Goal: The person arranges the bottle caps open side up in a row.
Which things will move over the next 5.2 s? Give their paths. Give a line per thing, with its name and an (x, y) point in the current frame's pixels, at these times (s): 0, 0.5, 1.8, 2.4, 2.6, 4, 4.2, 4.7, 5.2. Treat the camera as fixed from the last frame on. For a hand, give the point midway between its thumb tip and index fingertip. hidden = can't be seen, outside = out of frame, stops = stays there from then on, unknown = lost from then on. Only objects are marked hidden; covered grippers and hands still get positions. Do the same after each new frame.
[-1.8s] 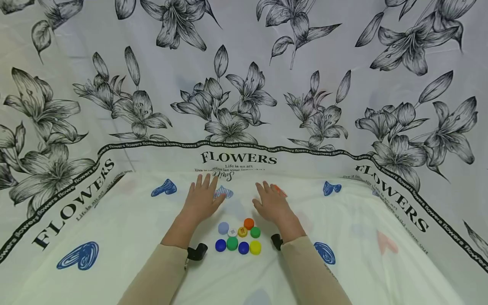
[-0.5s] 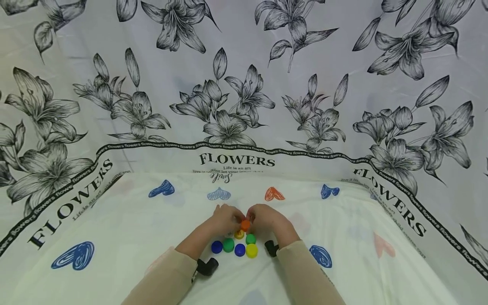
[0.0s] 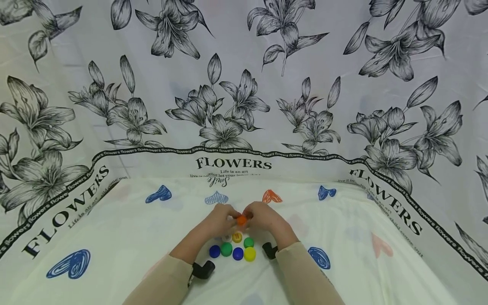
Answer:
orange bottle cap: (241, 220) (238, 206) (237, 209) stops
small golden yellow bottle cap: (237, 237) (237, 237) (237, 237) (237, 237) (237, 237) (247, 213) stops
left hand: (235, 221) (230, 204) (227, 212) (225, 217) (229, 227) (238, 213) (239, 216) (237, 219) (232, 226)
right hand: (237, 224) (234, 209) (234, 213) (237, 216) (237, 228) (243, 214) (244, 214) (246, 215) (251, 224)

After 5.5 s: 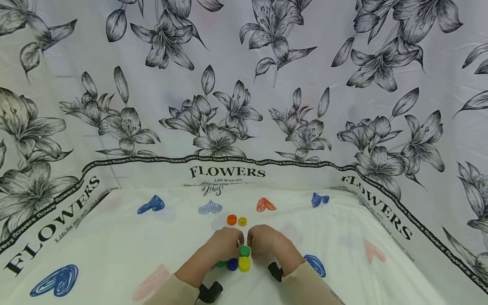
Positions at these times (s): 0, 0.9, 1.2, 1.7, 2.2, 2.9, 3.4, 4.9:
small green bottle cap: (245, 251) (252, 222) stops
bright yellow bottle cap: (244, 263) (244, 263) (244, 263) (244, 263) (244, 263) (246, 258) (255, 234) (263, 221)
left hand: (236, 252) (246, 222) (246, 223) (249, 234) (248, 235) (242, 266) (248, 235) (204, 241)
right hand: (246, 253) (250, 225) (252, 221) (250, 225) (252, 228) (242, 265) (254, 241) (216, 239)

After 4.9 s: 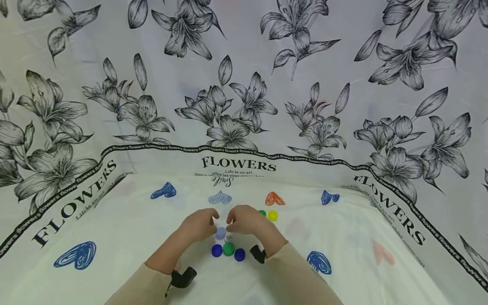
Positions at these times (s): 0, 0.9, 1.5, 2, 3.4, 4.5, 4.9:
pale blue bottle cap: (220, 233) (227, 210) (229, 209) stops
white bottle cap: (230, 237) (230, 237) (230, 237) (230, 237) (230, 219) hidden hidden
large green bottle cap: (229, 249) (229, 249) (229, 249) (229, 249) (229, 249) (240, 230) (241, 223)
left hand: (214, 230) (219, 213) (217, 215) (218, 215) (219, 223) (233, 233) (232, 229)
right hand: (226, 230) (224, 211) (225, 212) (230, 212) (228, 222) (235, 238) (241, 229)

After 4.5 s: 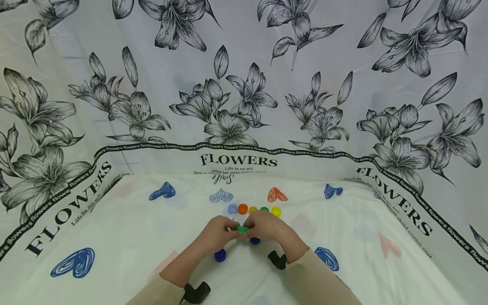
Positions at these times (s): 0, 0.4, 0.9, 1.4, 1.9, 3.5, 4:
large green bottle cap: (242, 229) (244, 222) stops
dark blue bottle cap: (255, 240) (255, 240) (255, 240) (255, 240) (260, 228) (255, 220) (255, 220)
dark blue bottle cap: (220, 255) (220, 255) (220, 255) (220, 255) (220, 255) (220, 255) (253, 256)
left hand: (236, 233) (234, 229) (235, 233) (242, 243) (249, 238) (216, 255) (246, 258)
right hand: (238, 238) (243, 228) (241, 231) (257, 244) (255, 237) (253, 238) (249, 262)

